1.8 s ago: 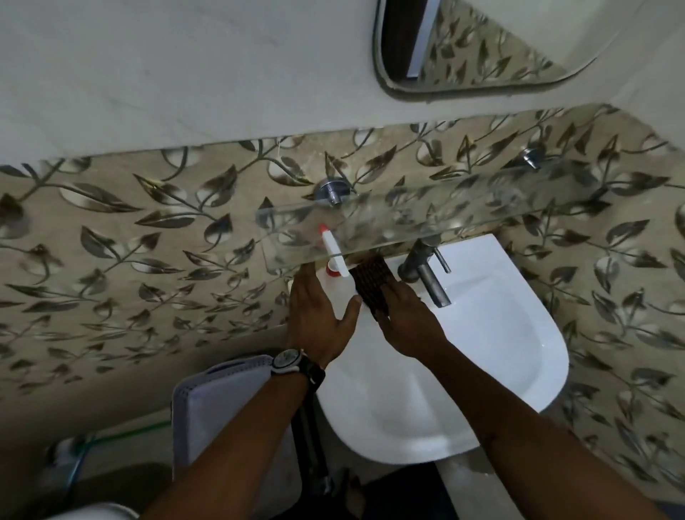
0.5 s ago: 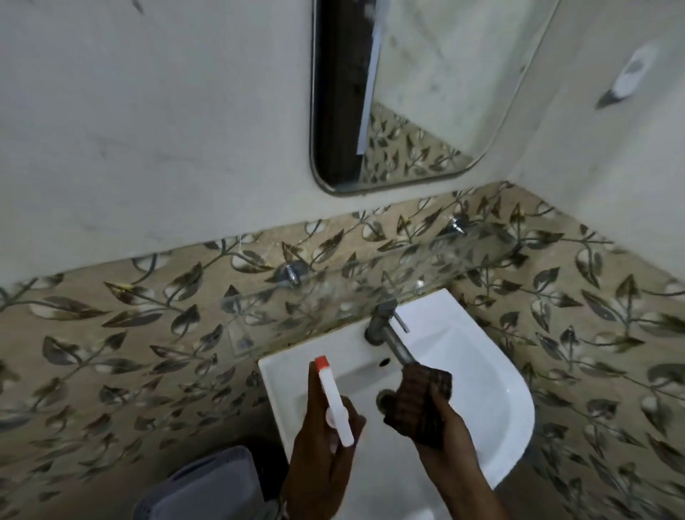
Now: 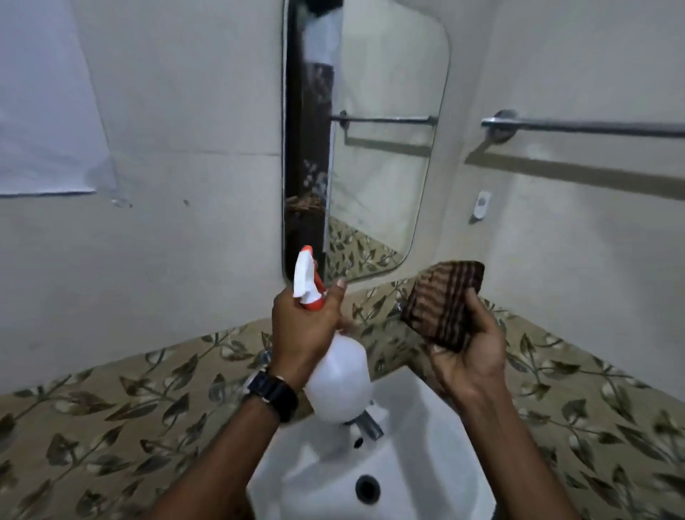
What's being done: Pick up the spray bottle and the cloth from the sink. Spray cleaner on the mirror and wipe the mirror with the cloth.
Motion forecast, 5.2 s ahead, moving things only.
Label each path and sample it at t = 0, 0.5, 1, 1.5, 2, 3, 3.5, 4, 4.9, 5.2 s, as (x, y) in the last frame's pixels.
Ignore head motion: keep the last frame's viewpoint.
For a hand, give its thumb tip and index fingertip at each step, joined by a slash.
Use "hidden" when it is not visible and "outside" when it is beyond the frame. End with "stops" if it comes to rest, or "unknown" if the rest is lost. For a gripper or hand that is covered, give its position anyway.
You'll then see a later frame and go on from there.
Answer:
white spray bottle with red nozzle: (334, 365) (341, 291) (313, 220) (317, 228) (365, 237) (316, 343) (324, 338) (270, 226) (267, 218) (268, 204)
brown striped cloth: (442, 303) (457, 234) (476, 220) (508, 197) (518, 217) (475, 234) (486, 232) (389, 64) (350, 70) (322, 67)
left hand: (344, 280)/(347, 281) (342, 200)/(335, 177) (324, 127)/(342, 127) (330, 137)/(342, 142) (387, 157)/(398, 162) (340, 263)/(350, 265) (345, 258)/(356, 258) (282, 145)/(304, 117) (266, 153)/(283, 136) (275, 128)/(286, 119)
right hand: (464, 293)/(440, 283) (509, 229)/(462, 204) (511, 201)/(493, 180) (479, 208)/(544, 161) (490, 230)/(548, 185) (454, 248)/(507, 203) (465, 241)/(515, 203) (377, 69)/(410, 45) (337, 78)/(364, 34) (314, 83)/(324, 27)

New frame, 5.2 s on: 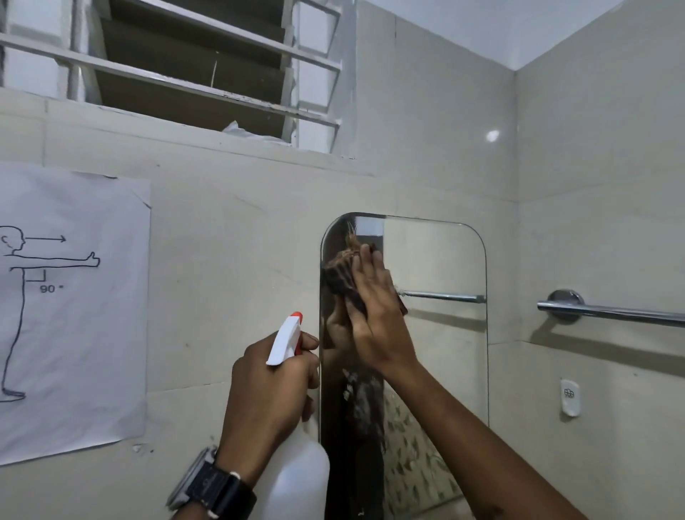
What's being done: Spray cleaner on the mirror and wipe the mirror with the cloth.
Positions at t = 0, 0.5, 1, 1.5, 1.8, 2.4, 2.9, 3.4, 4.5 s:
white spray bottle with red nozzle: (294, 466) (291, 476) (311, 455) (313, 433) (333, 424) (338, 421) (352, 409) (336, 424) (295, 496)
brown striped cloth: (359, 283) (379, 282) (389, 244) (411, 294) (381, 295) (439, 316) (459, 316) (436, 326) (391, 367)
left hand: (308, 364)/(319, 354) (298, 371)/(316, 361) (325, 362)/(344, 348) (328, 353)/(345, 318) (350, 344)/(360, 325) (356, 344)/(368, 322) (371, 344)/(378, 321) (353, 353)/(363, 338) (317, 400)/(338, 363)
right hand: (352, 297)/(359, 252) (369, 290)/(388, 249) (378, 249)/(403, 209) (400, 302)/(422, 265) (376, 314)/(382, 270) (434, 328)/(451, 289) (456, 325)/(475, 291) (430, 336)/(449, 298) (385, 387)/(404, 344)

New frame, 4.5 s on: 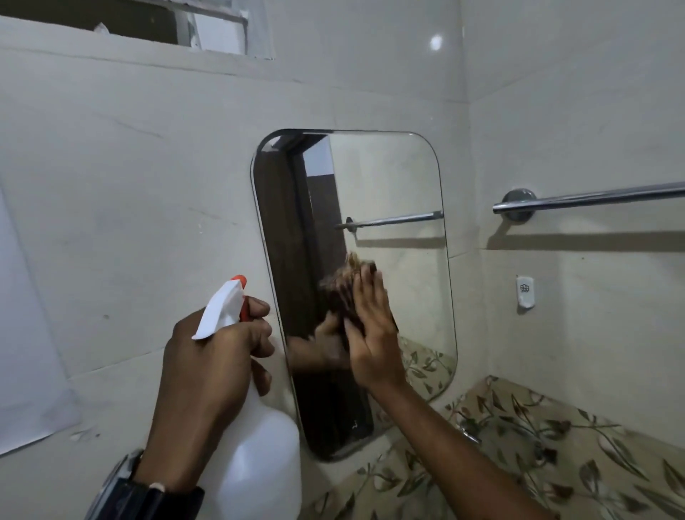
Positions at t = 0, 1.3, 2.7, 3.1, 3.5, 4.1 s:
white spray bottle with red nozzle: (255, 445) (320, 506) outside outside outside outside
brown striped cloth: (354, 296) (378, 345) (405, 384) (350, 428) (344, 406) (289, 329)
left hand: (266, 342)/(283, 298) (311, 405)/(343, 394) (343, 475)/(354, 445) (323, 500)/(337, 470) (285, 510)/(304, 478) (272, 433)/(288, 392)
right hand: (351, 317)/(363, 271) (373, 368)/(384, 324) (396, 393)/(423, 358) (347, 453)/(359, 404) (335, 425)/(357, 380) (283, 347)/(298, 298)

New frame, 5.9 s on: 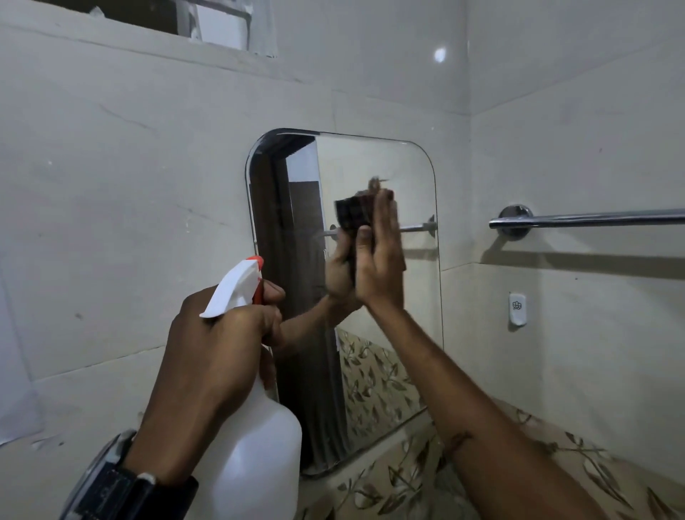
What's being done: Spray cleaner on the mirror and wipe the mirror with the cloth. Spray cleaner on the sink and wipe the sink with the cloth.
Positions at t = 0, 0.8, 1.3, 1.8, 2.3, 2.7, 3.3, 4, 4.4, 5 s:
white spray bottle with red nozzle: (255, 440) (284, 464) (268, 489) outside outside outside outside outside outside outside
brown striped cloth: (367, 218) (346, 293) (420, 293) (299, 379) (433, 352) (345, 428) outside outside outside outside
left hand: (271, 334)/(283, 306) (306, 363)/(299, 349) (294, 382)/(300, 368) (311, 429)/(293, 382) (311, 476)/(303, 431) (310, 505)/(313, 442) outside outside outside outside
right hand: (369, 222)/(390, 191) (339, 314)/(351, 270) (424, 289)/(444, 272) (285, 416)/(290, 371) (435, 354)/(456, 338) (338, 452)/(359, 413) outside outside outside outside

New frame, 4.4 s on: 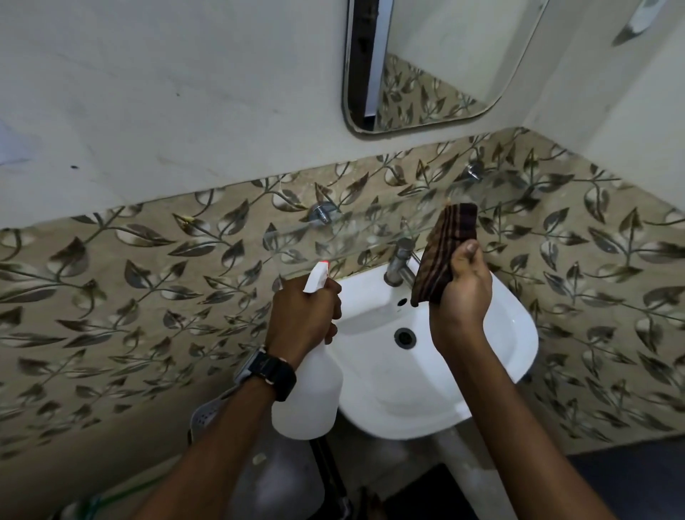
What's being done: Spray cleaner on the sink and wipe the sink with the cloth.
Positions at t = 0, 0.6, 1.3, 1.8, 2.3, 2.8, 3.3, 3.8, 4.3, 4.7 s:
white spray bottle with red nozzle: (310, 381) (386, 346) (415, 311) (350, 300) (336, 300) (327, 308) (327, 327) (314, 338) stops
brown striped cloth: (443, 253) (510, 257) (556, 189) (483, 175) (477, 177) (451, 189) (438, 204) (433, 193) (403, 212) (402, 214)
left hand: (328, 289)/(338, 302) (417, 246)/(420, 278) (445, 236)/(447, 238) (355, 237)/(368, 219) (344, 240)/(357, 223) (335, 238)/(349, 224) (340, 257)/(352, 243) (323, 264)/(334, 249) (317, 264)/(326, 250) (317, 267)/(327, 255)
right hand: (465, 242)/(447, 233) (531, 248)/(515, 247) (569, 187)/(556, 181) (495, 176)/(492, 177) (486, 179)/(484, 174) (455, 192)/(450, 184) (448, 204)/(444, 194) (442, 194)/(439, 191) (414, 215)/(410, 204) (415, 215)/(410, 206)

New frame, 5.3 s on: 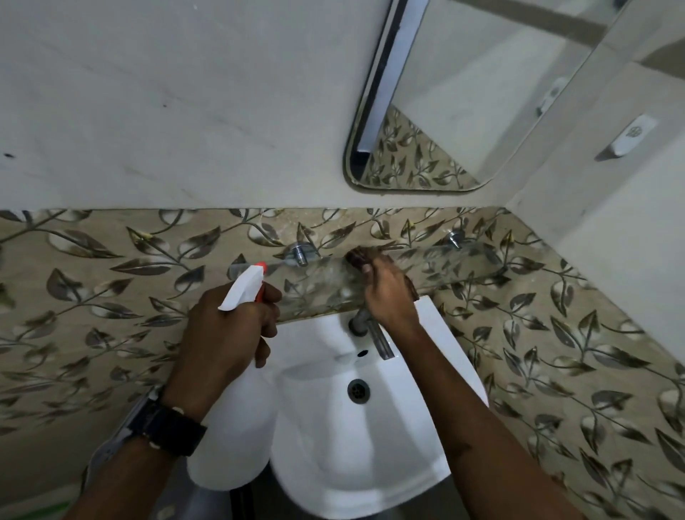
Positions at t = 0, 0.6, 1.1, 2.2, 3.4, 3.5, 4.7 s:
white spray bottle with red nozzle: (238, 413) (219, 418) (214, 411) (176, 428) (157, 464) (163, 462) (272, 398)
brown striped cloth: (361, 261) (363, 270) (342, 259) (285, 279) (280, 365) (290, 383) (387, 288)
left hand: (267, 319)/(282, 301) (251, 326)/(263, 311) (250, 313)/(262, 300) (192, 328)/(210, 316) (175, 363)/(197, 346) (182, 365)/(203, 347) (281, 327)/(311, 291)
right hand: (369, 267)/(367, 257) (372, 280)/(373, 266) (351, 268)/(352, 255) (295, 290)/(296, 265) (305, 361)/(285, 349) (313, 366)/(292, 357) (439, 299)/(389, 282)

